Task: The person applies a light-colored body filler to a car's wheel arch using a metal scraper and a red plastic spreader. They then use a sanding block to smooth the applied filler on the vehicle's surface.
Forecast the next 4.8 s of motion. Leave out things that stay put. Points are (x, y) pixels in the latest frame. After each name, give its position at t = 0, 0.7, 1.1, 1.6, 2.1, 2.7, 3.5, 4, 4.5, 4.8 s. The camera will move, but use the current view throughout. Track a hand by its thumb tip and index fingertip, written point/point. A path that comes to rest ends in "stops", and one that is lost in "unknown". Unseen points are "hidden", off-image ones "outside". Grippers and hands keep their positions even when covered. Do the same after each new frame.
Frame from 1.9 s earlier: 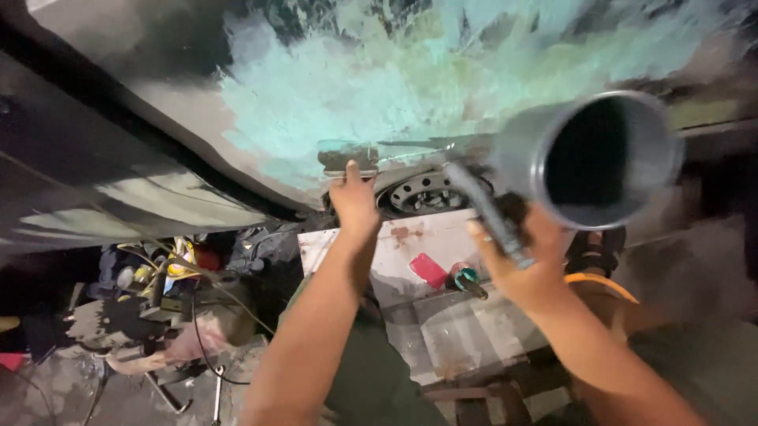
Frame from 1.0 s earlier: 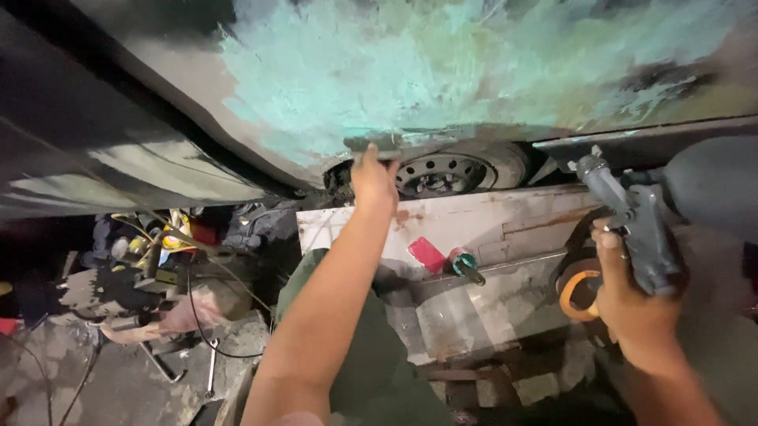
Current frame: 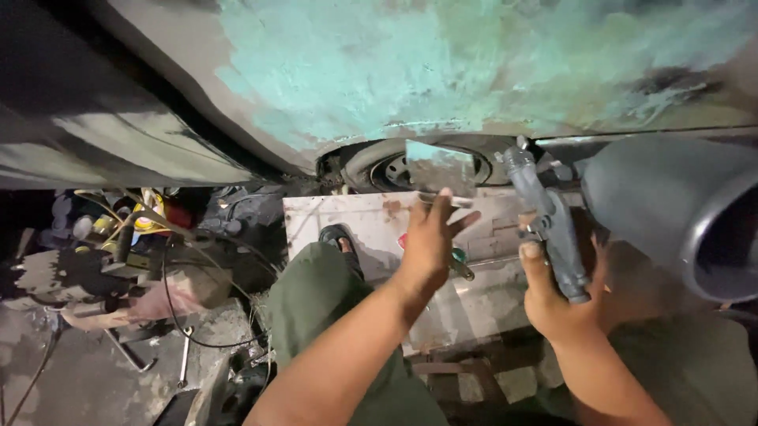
wide metal scraper: (441, 169) (422, 166) (449, 163) (478, 164) (458, 163) (342, 134) (431, 131) (536, 109) (561, 120) (451, 148)
gray spray gun with paint cup: (580, 213) (570, 199) (681, 182) outside (702, 212) (514, 169) (634, 140) outside outside (754, 196)
left hand: (445, 197)/(445, 188) (425, 185)/(433, 191) (452, 180)/(454, 181) (484, 180)/(464, 182) (463, 175)/(449, 178) (340, 151)/(350, 148) (431, 139)/(428, 144) (535, 123)/(518, 123) (565, 134)/(527, 137) (451, 155)/(442, 159)
right hand: (520, 235)/(528, 226) (528, 225)/(547, 202) (629, 207)/(642, 193) (745, 210)/(725, 210) (660, 227)/(665, 215) (448, 216)/(476, 192) (587, 175)/(618, 161) outside/(742, 170) outside (697, 222)/(712, 200)

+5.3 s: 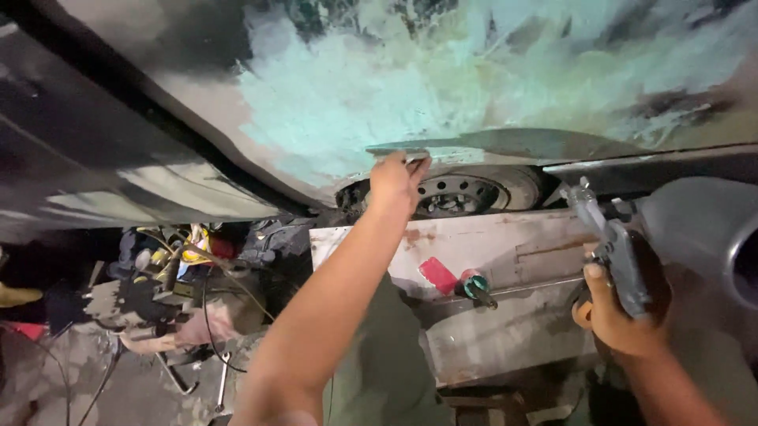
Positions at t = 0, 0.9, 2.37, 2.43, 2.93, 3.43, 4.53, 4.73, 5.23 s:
wide metal scraper: (399, 151) (415, 124) (356, 166) (351, 155) (296, 134) (303, 165) (299, 145) (299, 115) (377, 165)
gray spray gun with paint cup: (637, 234) (645, 240) (637, 235) (633, 233) (632, 235) (668, 190) (472, 188) (462, 182) (564, 170)
left hand: (397, 153)/(399, 152) (380, 149)/(404, 113) (352, 170)/(365, 168) (344, 156)/(357, 157) (290, 155)/(307, 149) (304, 179)/(305, 167) (303, 156)/(316, 151) (301, 143)/(324, 127) (370, 171)/(380, 176)
right hand: (595, 266)/(598, 246) (599, 272)/(607, 253) (602, 261)/(600, 255) (598, 261)/(596, 255) (595, 262)/(594, 264) (654, 277)/(654, 254) (450, 224)/(461, 205) (439, 220)/(449, 205) (526, 201)/(552, 186)

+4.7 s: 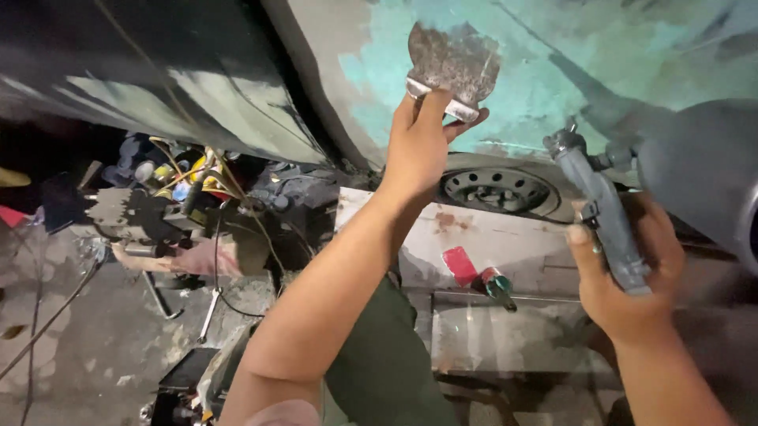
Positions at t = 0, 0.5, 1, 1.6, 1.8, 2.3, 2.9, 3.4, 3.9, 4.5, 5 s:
wide metal scraper: (452, 65) (477, 144) (516, 133) (537, 40) (538, 29) (540, 84) (532, 153) (531, 153) (547, 110) (532, 147) (613, 109)
gray spray gun with paint cup: (628, 195) (730, 210) (755, 239) outside outside outside (752, 253) outside outside outside outside
left hand: (446, 99)/(472, 87) (475, 150)/(470, 157) (520, 144)/(496, 146) (533, 89)/(537, 88) (490, 74)/(532, 13) (500, 113)/(538, 72) (516, 177)/(522, 166) (543, 163)/(517, 174) (548, 101)/(552, 107) (537, 150)/(511, 153) (605, 128)/(594, 178)
right hand: (581, 230)/(594, 215) (669, 232)/(702, 223) (701, 260)/(732, 256) (714, 280)/(723, 267) (695, 282)/(729, 264) (696, 277)/(728, 263) (681, 271)/(697, 266) (707, 273)/(740, 255) (696, 280)/(729, 258) (727, 298)/(718, 283) (719, 295)/(706, 286)

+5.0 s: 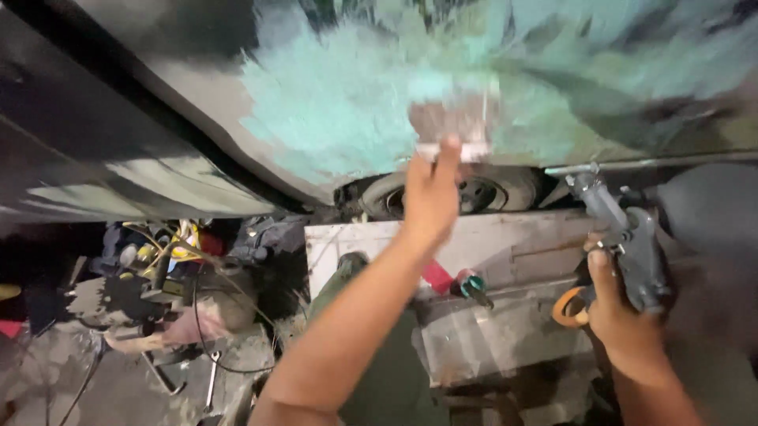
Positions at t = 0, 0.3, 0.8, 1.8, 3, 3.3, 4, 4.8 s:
wide metal scraper: (454, 116) (450, 173) (446, 155) (499, 207) (431, 200) (429, 195) (409, 178) (367, 113)
gray spray gun with paint cup: (649, 231) (670, 236) (704, 271) (702, 287) hidden hidden (627, 230) (637, 238)
left hand: (451, 134)/(462, 176) (449, 178)/(446, 186) (453, 160)/(428, 172) (489, 227)/(482, 236) (436, 236)/(437, 220) (425, 211)/(415, 207) (407, 188)/(392, 200) (371, 147)/(367, 122)
right hand: (601, 253)/(594, 247) (621, 263)/(614, 250) (653, 292)/(644, 282) (644, 310)/(647, 285) (714, 223)/(679, 266) unknown

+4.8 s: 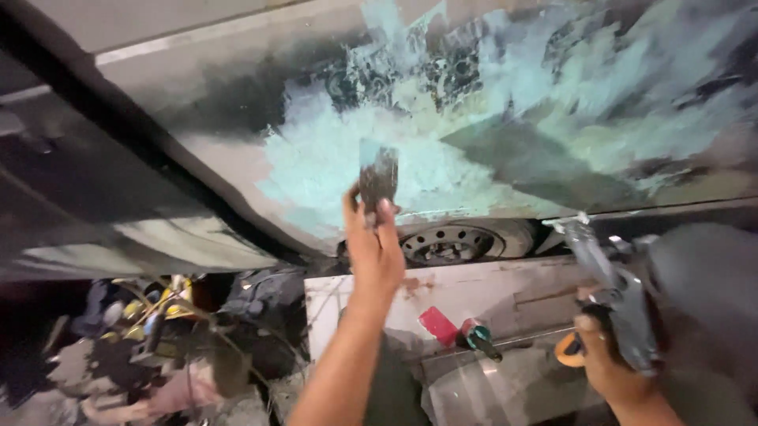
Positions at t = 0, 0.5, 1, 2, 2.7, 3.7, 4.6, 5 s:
wide metal scraper: (378, 175) (246, 113) (256, 103) (260, 167) (215, 158) (300, 205) (303, 228) (314, 213)
gray spray gun with paint cup: (640, 286) (625, 294) (613, 293) (607, 285) (623, 295) (623, 285) (602, 280) (585, 308)
left hand: (383, 206)/(377, 182) (239, 156)/(218, 101) (278, 145)/(245, 104) (265, 185)/(263, 186) (217, 178)/(219, 172) (306, 219)/(279, 209) (302, 236)/(307, 241) (311, 216)/(315, 210)
right hand: (585, 314)/(585, 299) (591, 318)/(611, 292) (577, 320)/(580, 309) (569, 321)/(578, 304) (596, 319)/(588, 310) (593, 308)/(597, 292) (584, 309)/(591, 309) (564, 337)/(558, 329)

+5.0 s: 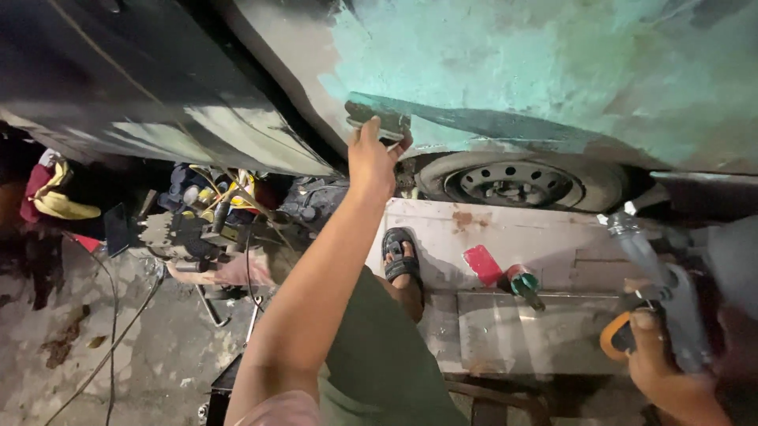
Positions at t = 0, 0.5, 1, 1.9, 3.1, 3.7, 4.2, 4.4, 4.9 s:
wide metal scraper: (378, 118) (381, 125) (391, 117) (444, 136) (453, 128) (441, 152) (439, 114) (437, 85) (442, 137)
gray spray gun with paint cup: (682, 282) (678, 273) (691, 293) (711, 296) (717, 300) (722, 303) (731, 298) (731, 302) (721, 301)
left hand: (374, 120)/(379, 115) (375, 130)/(380, 133) (390, 130)/(368, 137) (444, 144)/(438, 144) (453, 147)/(448, 142) (441, 155)/(427, 158) (436, 114)/(451, 110) (431, 104)/(453, 113) (435, 140)/(437, 136)
right hand: (641, 307)/(635, 297) (636, 301)/(630, 287) (643, 318)/(697, 296) (664, 318)/(658, 302) (659, 330)/(654, 301) (671, 330)/(660, 307) (677, 323)/(664, 302) (679, 322)/(664, 309) (670, 324)/(656, 314)

